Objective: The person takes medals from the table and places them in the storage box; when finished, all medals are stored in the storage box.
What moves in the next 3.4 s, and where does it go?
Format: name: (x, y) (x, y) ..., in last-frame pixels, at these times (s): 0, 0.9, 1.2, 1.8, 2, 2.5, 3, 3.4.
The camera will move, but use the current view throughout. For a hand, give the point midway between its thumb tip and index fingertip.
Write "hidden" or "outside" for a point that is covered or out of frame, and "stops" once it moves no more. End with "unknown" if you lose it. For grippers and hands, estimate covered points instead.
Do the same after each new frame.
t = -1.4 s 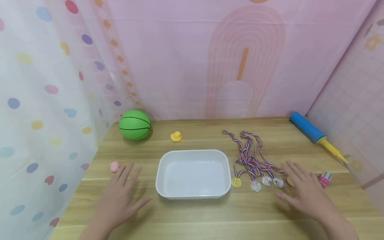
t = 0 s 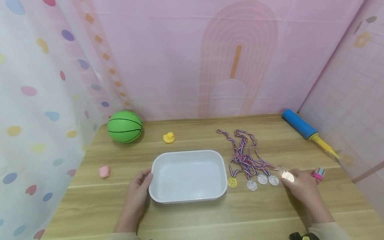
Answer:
bronze medal with striped ribbon: (289, 177) (291, 169) (295, 158) (302, 139) (303, 134) (309, 122) (284, 115) hidden
right hand: (275, 174) (279, 161) (282, 152) (289, 135) (291, 131) (297, 118) (270, 107) unknown

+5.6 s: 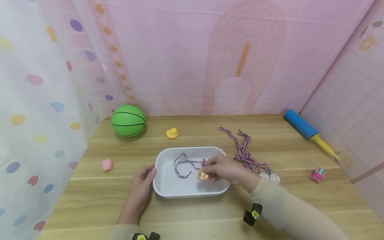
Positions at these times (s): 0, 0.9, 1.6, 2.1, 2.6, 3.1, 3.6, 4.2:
bronze medal with striped ribbon: (203, 175) (193, 187) stops
right hand: (194, 171) (187, 182) (187, 182) (189, 180) (237, 162) (267, 171) (264, 174) (264, 177)

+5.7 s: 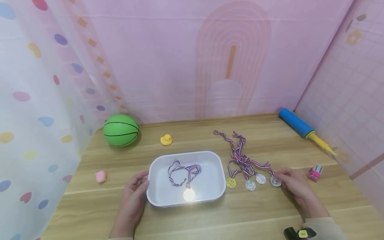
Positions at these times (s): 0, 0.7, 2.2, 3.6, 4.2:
silver medal with striped ribbon: (275, 181) (278, 168) (253, 155) (198, 177) (188, 188)
right hand: (263, 174) (267, 161) (245, 149) (188, 169) (178, 180)

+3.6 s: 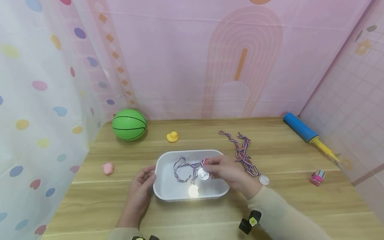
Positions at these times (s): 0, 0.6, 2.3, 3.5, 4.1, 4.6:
silver medal with striped ribbon: (203, 174) (193, 184) (194, 191) stops
right hand: (194, 166) (183, 176) (185, 184) (261, 164) (253, 171) (250, 173)

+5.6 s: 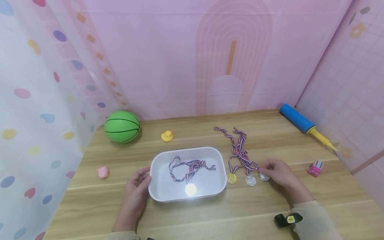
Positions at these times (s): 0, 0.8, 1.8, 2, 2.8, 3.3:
silver medal with striped ribbon: (264, 176) (267, 175) (286, 143) (289, 140) (274, 133) (261, 128)
right hand: (249, 169) (250, 167) (273, 136) (278, 132) unknown

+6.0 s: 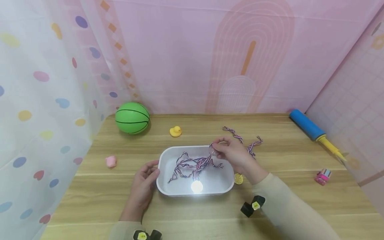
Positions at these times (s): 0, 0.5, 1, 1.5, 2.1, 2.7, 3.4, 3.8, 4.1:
silver medal with striped ribbon: (214, 151) (205, 162) (197, 183) (196, 187) stops
right hand: (204, 145) (196, 157) (187, 176) (186, 180) (187, 181) (189, 177) (243, 167) (252, 174) (247, 176)

